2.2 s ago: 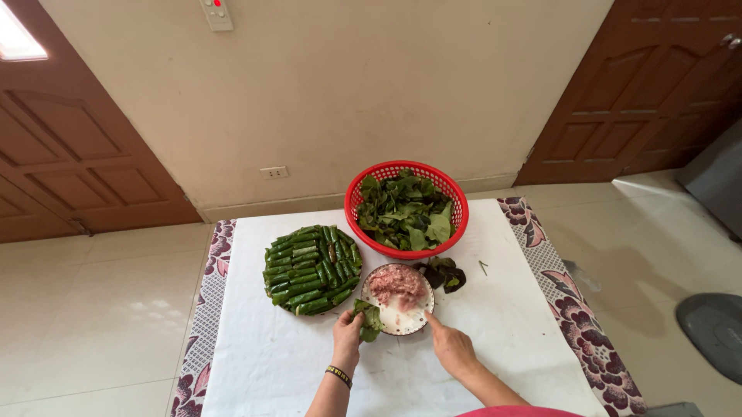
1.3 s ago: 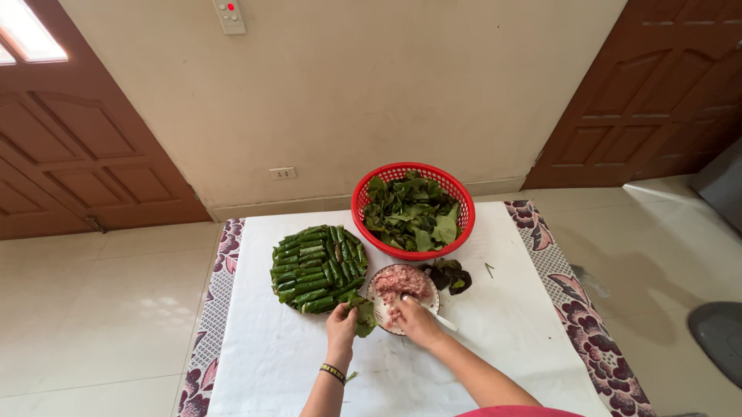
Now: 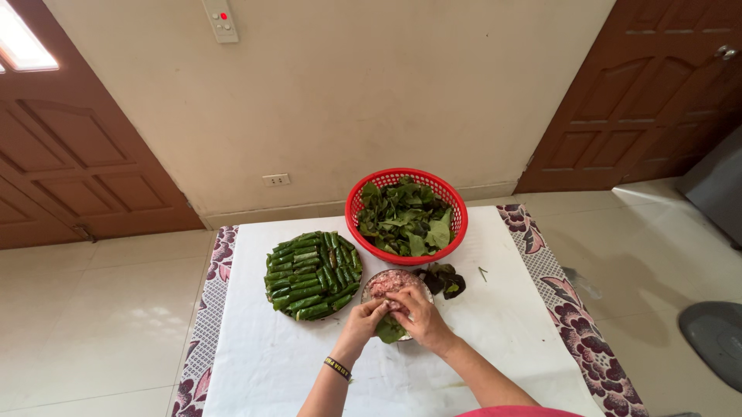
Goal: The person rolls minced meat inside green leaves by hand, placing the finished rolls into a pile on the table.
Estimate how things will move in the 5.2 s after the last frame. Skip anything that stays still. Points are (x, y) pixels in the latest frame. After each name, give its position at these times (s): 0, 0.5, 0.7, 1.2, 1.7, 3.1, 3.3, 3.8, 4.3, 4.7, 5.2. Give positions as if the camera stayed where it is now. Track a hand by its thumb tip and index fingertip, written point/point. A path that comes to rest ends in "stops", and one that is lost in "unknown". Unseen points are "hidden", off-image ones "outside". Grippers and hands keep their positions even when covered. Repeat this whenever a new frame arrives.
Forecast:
green leaf wrapper: (390, 326) (388, 320) (385, 319) (381, 320) (381, 327) (382, 308) (377, 311) (358, 298) hidden hidden hidden
left hand: (386, 305)/(394, 303) (385, 304)/(388, 301) (387, 303)/(385, 299) (379, 309)/(380, 300) (378, 311)/(382, 303) (377, 312)/(377, 314) (375, 313)/(376, 314) (352, 307)/(348, 298) (337, 308)/(336, 302) (340, 311)/(341, 304) (348, 310)/(350, 303)
right hand: (396, 314)/(390, 299) (397, 309)/(396, 296) (397, 309)/(395, 302) (408, 296)/(403, 286) (390, 317)/(382, 308) (386, 310)/(386, 313) (387, 311)/(388, 313) (369, 300)/(368, 296) (340, 278)/(342, 275) (336, 281)/(333, 277) (413, 231)/(411, 219)

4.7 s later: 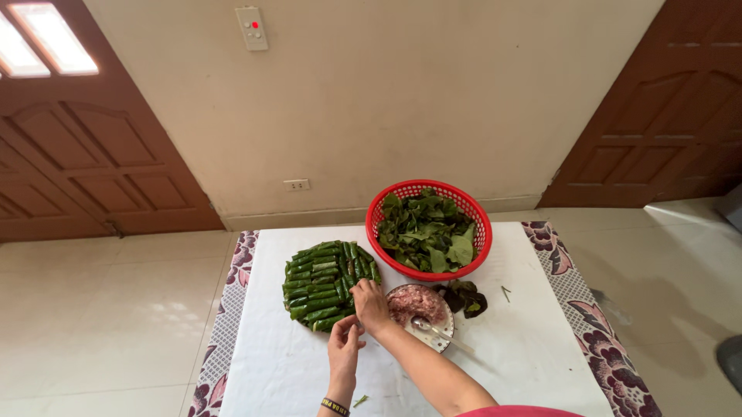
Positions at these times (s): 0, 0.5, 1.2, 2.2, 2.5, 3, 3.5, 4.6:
large pale green leaf: (461, 248) (463, 242) (441, 256) (420, 295) (425, 276) (376, 285) (377, 294) (372, 290)
small green leaf: hidden hidden hidden hidden hidden hidden (410, 224) (412, 244)
left hand: (356, 325)/(357, 318) (365, 324)/(367, 317) (396, 299)/(398, 293) (408, 276)/(413, 276) (415, 279)/(420, 274) (370, 287)/(371, 290) (367, 296)/(354, 272) (372, 292)/(374, 284)
right hand: (353, 293)/(351, 290) (433, 246)/(432, 234) (436, 241)/(440, 230) (433, 278)/(420, 274) (426, 264)/(415, 262) (455, 240)/(456, 229) (424, 223)/(424, 222) (419, 230)/(422, 235)

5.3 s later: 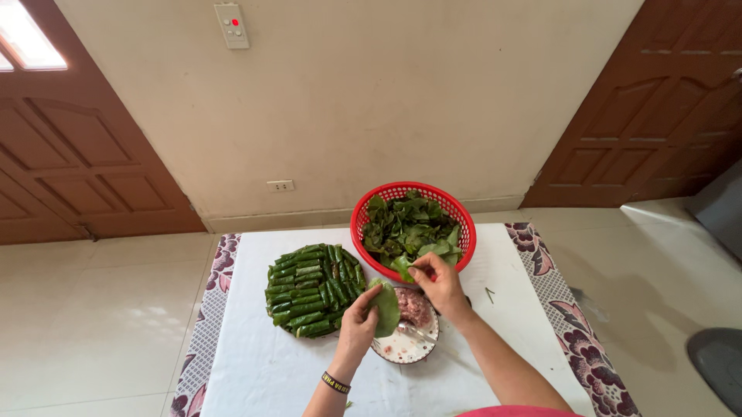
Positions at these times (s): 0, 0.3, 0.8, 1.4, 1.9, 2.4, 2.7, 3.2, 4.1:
large pale green leaf: (385, 308) (385, 315) (386, 310) (393, 318) (399, 338) (408, 348) (410, 340) (403, 345) (395, 343)
small green leaf: (402, 268) (385, 290) (376, 296) (390, 309) (392, 305) (404, 316) (406, 315) (401, 319) (394, 328)
left hand: (379, 306)/(381, 288) (383, 309)/(385, 293) (375, 303)/(377, 303) (384, 311)/(381, 318) (387, 323)/(394, 306) (399, 339)/(387, 298) (404, 332)/(392, 302) (396, 324)/(402, 323) (391, 325)/(394, 319)
right hand: (408, 277)/(411, 274) (387, 319)/(391, 313) (406, 308)/(404, 300) (411, 303)/(409, 300) (402, 319)/(396, 304) (409, 325)/(405, 300) (410, 320)/(410, 316) (409, 319)/(405, 313) (401, 317)/(401, 319)

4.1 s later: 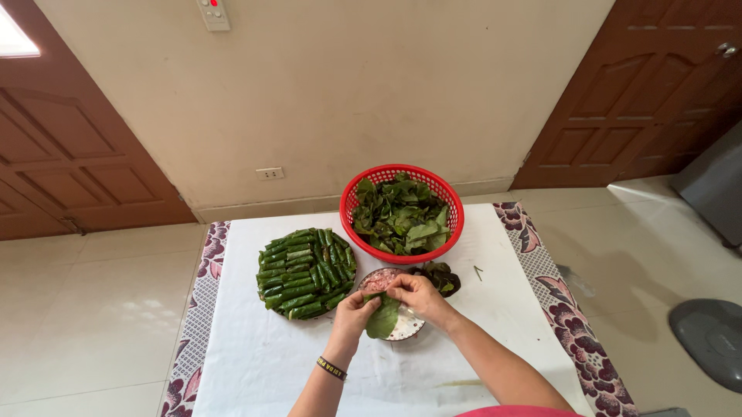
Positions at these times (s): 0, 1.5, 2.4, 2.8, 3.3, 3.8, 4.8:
large pale green leaf: (383, 317) (379, 305) (385, 312) (382, 311) (387, 320) (381, 325) (357, 330)
left hand: (378, 300)/(382, 295) (370, 298)/(372, 299) (367, 297)/(379, 297) (380, 305)/(382, 291) (379, 307)/(385, 301) (374, 300)/(381, 303) (351, 317)/(353, 315)
right hand: (388, 292)/(388, 294) (391, 286)/(394, 288) (393, 288)/(389, 279) (390, 289)/(388, 273) (393, 295)/(388, 291) (400, 302)/(389, 303) (409, 310)/(401, 296)

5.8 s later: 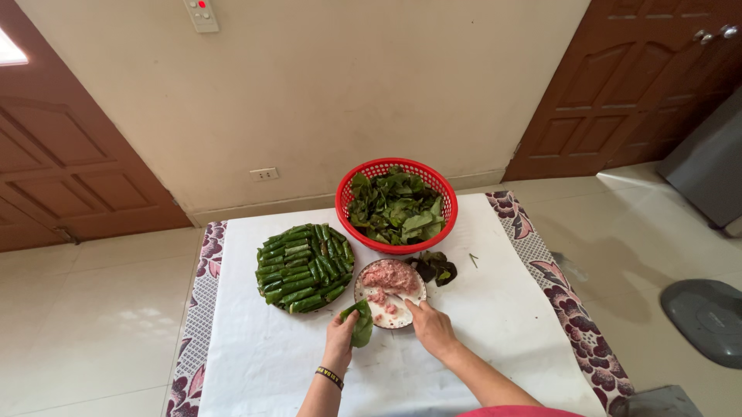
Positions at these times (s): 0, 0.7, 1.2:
metal spoon: (400, 298) (435, 311) (435, 311)
large pale green leaf: (361, 322) (362, 320) (380, 316)
left hand: (355, 310)/(358, 308) (357, 308)/(359, 306) (373, 306)/(376, 295)
right hand: (417, 315)/(409, 298) (380, 315)/(376, 305) (381, 301)/(376, 292)

